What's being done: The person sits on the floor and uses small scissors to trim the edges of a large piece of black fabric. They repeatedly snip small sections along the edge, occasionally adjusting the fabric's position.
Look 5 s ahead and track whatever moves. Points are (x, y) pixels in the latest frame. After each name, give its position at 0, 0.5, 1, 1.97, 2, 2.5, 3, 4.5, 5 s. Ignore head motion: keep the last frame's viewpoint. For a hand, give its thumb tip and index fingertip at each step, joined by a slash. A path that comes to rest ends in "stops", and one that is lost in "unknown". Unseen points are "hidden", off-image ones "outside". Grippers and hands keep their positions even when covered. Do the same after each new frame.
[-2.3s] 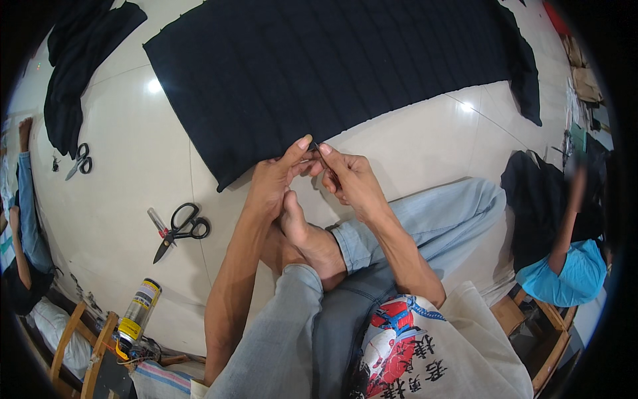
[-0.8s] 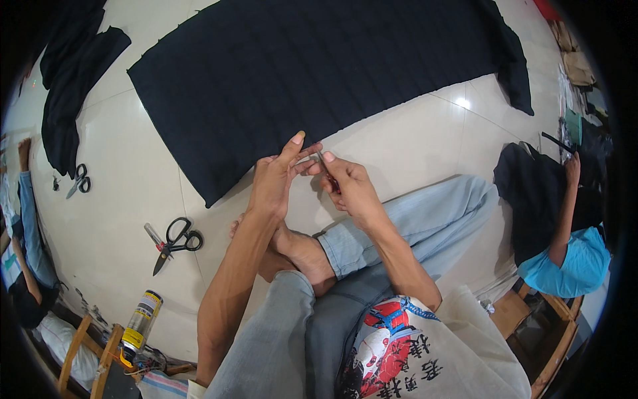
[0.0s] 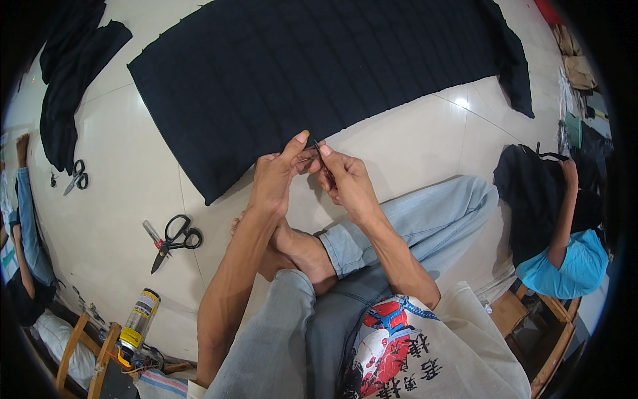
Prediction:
small thread snips: (323, 161) (323, 161) (365, 129) (317, 161) (316, 163) (315, 160) (370, 149) (340, 157) (385, 146)
left hand: (305, 135)/(312, 144) (304, 136)/(312, 143) (275, 136)/(290, 142) (298, 142)/(306, 153) (298, 142)/(306, 154) (300, 141)/(303, 156) (298, 139)/(308, 147) (321, 135)/(330, 152) (321, 132)/(330, 141)
right hand: (326, 144)/(316, 174) (324, 147)/(314, 173) (348, 114)/(353, 134) (321, 149)/(312, 179) (321, 149)/(312, 180) (316, 148)/(312, 177) (363, 131)/(349, 146) (341, 143)/(336, 171) (381, 129)/(371, 149)

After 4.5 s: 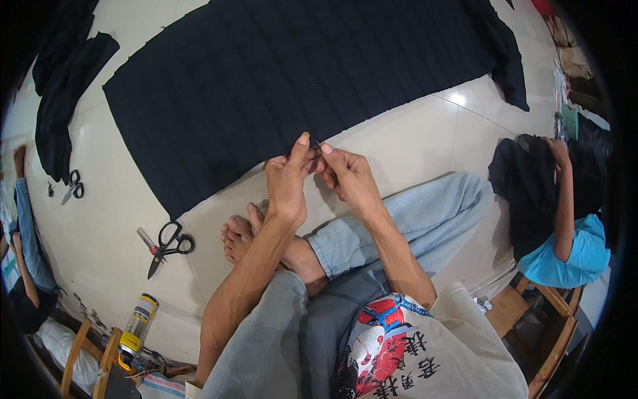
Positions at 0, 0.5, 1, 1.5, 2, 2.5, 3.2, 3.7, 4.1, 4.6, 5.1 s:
large black pleated fabric: (299, 70) (305, 65) (314, 68) (303, 74) (301, 76) (304, 74) (302, 76) (305, 75) (319, 70) (311, 79) (309, 82)
small thread snips: (325, 159) (371, 146) (368, 141) (339, 172) (334, 167) (356, 175) (334, 166) (350, 175) (391, 136) (366, 173) (344, 171)
left hand: (305, 137)/(315, 154) (305, 134)/(315, 143) (320, 134)/(333, 146) (316, 146)/(327, 164) (314, 148)/(316, 167) (315, 146)/(326, 164) (314, 148)/(315, 169) (316, 147)/(328, 165) (335, 132)/(354, 144) (327, 145)/(335, 154) (327, 148)/(333, 157)
right hand: (326, 144)/(322, 173) (366, 129)/(357, 149) (353, 130)/(353, 146) (344, 158)/(334, 185) (338, 152)/(331, 181) (359, 156)/(344, 181) (337, 152)/(332, 180) (352, 158)/(345, 184) (376, 123)/(379, 139) (373, 155)/(352, 177) (347, 158)/(340, 184)

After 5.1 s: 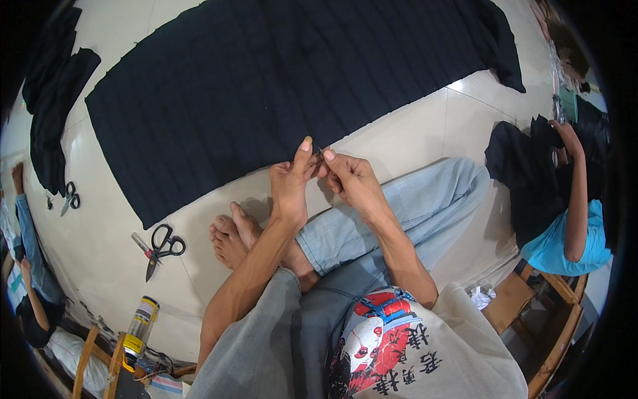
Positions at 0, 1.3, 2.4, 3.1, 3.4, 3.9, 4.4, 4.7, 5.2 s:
large black pleated fabric: (284, 75) (300, 70) (296, 72) (296, 76) (296, 75) (297, 73) (297, 74) (298, 74) (302, 57)
small thread snips: (327, 164) (378, 153) (349, 155) (348, 160) (348, 159) (347, 157) (347, 156) (358, 168) (461, 67)
left hand: (308, 141)/(315, 150) (334, 132)/(342, 139) (330, 137)/(339, 143) (329, 142)/(337, 146) (330, 140)/(338, 147) (329, 138)/(338, 145) (328, 138)/(338, 147) (330, 135)/(341, 143) (232, 76)/(210, 46)
right hand: (329, 150)/(324, 177) (382, 131)/(365, 150) (350, 143)/(345, 170) (349, 149)/(346, 176) (348, 148)/(348, 174) (350, 143)/(342, 169) (348, 144)/(347, 171) (359, 152)/(351, 178) (449, 55)/(456, 65)

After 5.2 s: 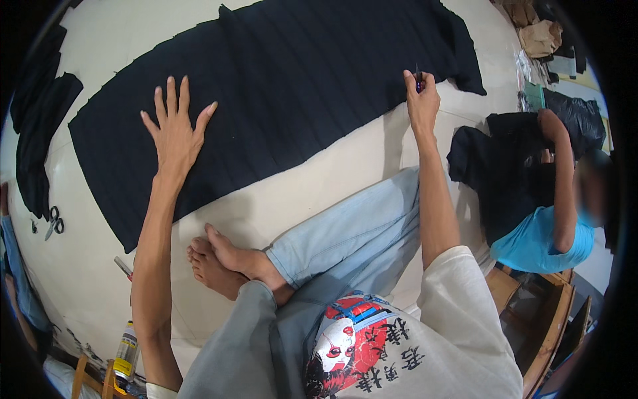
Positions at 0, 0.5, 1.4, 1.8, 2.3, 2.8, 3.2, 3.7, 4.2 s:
large black pleated fabric: (267, 86) (221, 88) (214, 92) (208, 97) (211, 102) (212, 104) (213, 103) (232, 84) (233, 89)
small thread snips: (419, 82) (349, 66) (300, 146) (269, 188) (257, 182) (256, 181) (261, 187) (309, 140) (289, 179)
left hand: (205, 105)/(185, 77) (122, 156)/(105, 134) (232, 164)/(243, 175) (228, 160)/(239, 173) (228, 159)/(237, 174) (229, 159)/(238, 174) (228, 161)/(238, 174) (248, 149)/(264, 155) (247, 152)/(258, 164)
right hand: (406, 72)/(414, 80) (336, 59)/(351, 63) (271, 141)/(284, 158) (268, 168)/(257, 192) (256, 167)/(251, 194) (255, 166)/(249, 193) (261, 171)/(256, 196) (291, 131)/(299, 148) (294, 161)/(277, 185)

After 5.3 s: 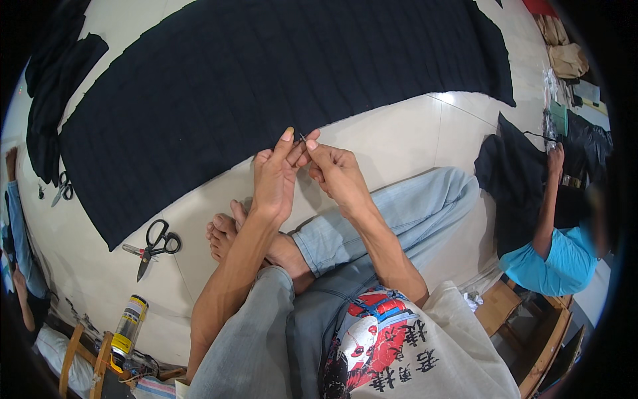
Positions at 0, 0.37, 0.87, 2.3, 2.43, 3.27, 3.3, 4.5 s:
large black pleated fabric: (269, 67) (269, 65) (283, 55) (298, 63) (296, 60) (293, 58) (292, 56) (251, 63)
small thread snips: (309, 151) (309, 149) (363, 116) (336, 145) (335, 141) (362, 148) (377, 144) (401, 102)
left hand: (287, 130)/(297, 146) (287, 130)/(294, 143) (298, 117)/(313, 121) (309, 122)/(320, 129) (309, 120)/(319, 127) (307, 118)/(320, 125) (307, 119)/(320, 126) (196, 110)/(183, 81)
right hand: (311, 141)/(304, 168) (312, 141)/(305, 166) (349, 104)/(350, 125) (339, 133)/(325, 159) (338, 130)/(326, 156) (368, 124)/(348, 141) (379, 121)/(358, 136) (384, 88)/(379, 103)

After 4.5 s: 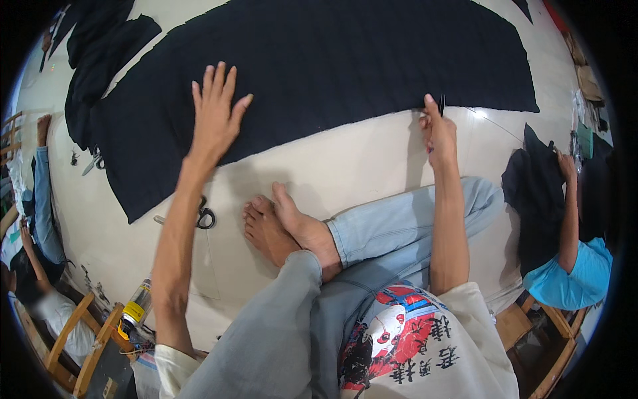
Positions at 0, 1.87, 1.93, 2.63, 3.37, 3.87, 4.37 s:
large black pleated fabric: (307, 62) (288, 75) (289, 76) (310, 64) (307, 67) (303, 68) (314, 63)
small thread snips: (440, 115) (313, 157) (314, 158) (376, 128) (336, 149) (336, 149) (396, 128)
left hand: (251, 98)/(242, 69) (291, 128)/(306, 140) (292, 131)/(307, 141) (319, 119)/(331, 131) (319, 125)/(330, 134) (318, 125)/(333, 139) (318, 123)/(331, 129)
right hand: (426, 100)/(420, 114) (316, 145)/(306, 169) (317, 147)/(306, 171) (362, 115)/(362, 134) (341, 136)/(330, 164) (340, 137)/(329, 163) (386, 115)/(379, 132)

